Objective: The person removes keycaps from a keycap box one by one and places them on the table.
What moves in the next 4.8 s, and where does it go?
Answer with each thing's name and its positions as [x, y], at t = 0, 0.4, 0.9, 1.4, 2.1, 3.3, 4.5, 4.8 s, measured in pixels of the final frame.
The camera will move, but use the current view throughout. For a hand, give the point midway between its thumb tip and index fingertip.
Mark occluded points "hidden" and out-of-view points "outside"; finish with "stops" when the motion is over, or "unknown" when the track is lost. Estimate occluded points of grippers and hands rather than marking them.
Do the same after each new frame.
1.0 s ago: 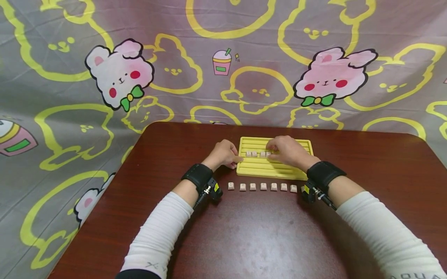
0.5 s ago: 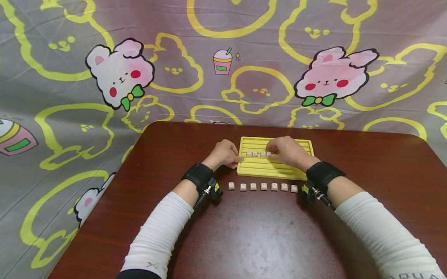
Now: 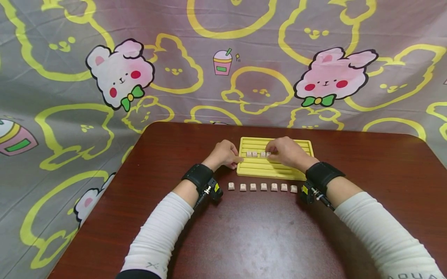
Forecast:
small beige keycap: [268, 154] [269, 155] [270, 154] [272, 154] [276, 156] [284, 162] [288, 168] [290, 170]
right hand: [255, 155] [256, 155] [257, 154] [259, 155] [262, 157] [270, 163] [274, 169] [276, 171]

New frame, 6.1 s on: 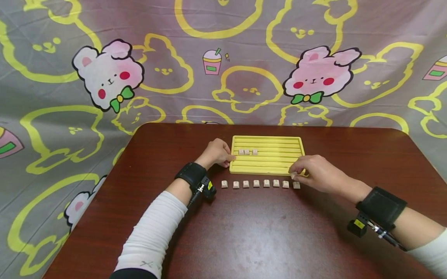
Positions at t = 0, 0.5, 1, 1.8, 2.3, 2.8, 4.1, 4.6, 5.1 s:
small beige keycap: [293, 175] [297, 178] [301, 180] [305, 183] stops
right hand: [279, 176] [283, 179] [286, 180] [289, 182] stops

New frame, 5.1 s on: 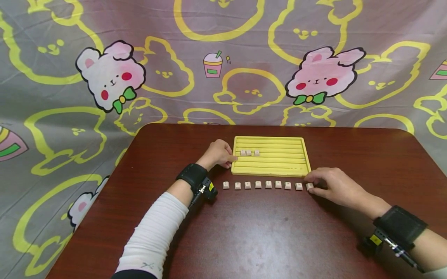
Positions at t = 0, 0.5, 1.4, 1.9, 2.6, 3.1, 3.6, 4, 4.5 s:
right hand: [294, 184] [293, 181] [272, 168] [261, 163] [251, 156] [245, 155] stops

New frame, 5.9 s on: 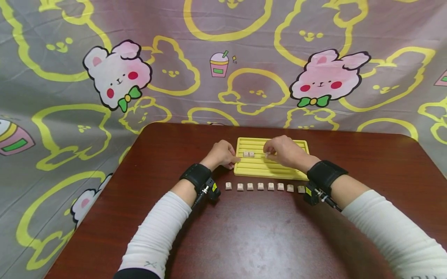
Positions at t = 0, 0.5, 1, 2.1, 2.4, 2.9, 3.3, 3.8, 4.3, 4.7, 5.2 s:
small beige keycap: [266, 156] [269, 157] [275, 159] [281, 165] [284, 166] [288, 169] [294, 173] [300, 177] [306, 180] [312, 182] [317, 185]
right hand: [254, 155] [256, 158] [262, 160] [269, 164] [272, 166] [276, 168] [281, 172] [286, 177] [293, 180] [298, 181] [301, 184]

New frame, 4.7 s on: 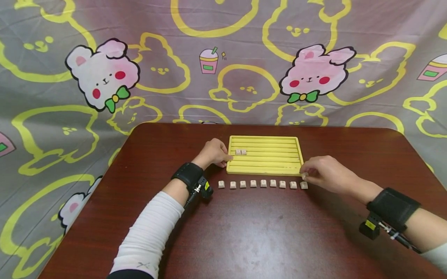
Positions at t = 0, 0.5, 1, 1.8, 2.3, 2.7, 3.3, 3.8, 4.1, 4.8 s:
small beige keycap: [304, 177] [308, 179] [314, 181] stops
right hand: [290, 176] [293, 179] [298, 180] [301, 181] stops

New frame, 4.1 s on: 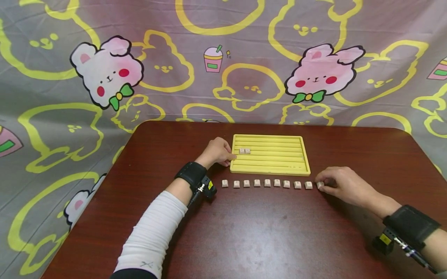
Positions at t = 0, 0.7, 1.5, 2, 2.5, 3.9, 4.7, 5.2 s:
right hand: [303, 184] [305, 184] [282, 166] [255, 159] [242, 152] [235, 152] [237, 151] [242, 152]

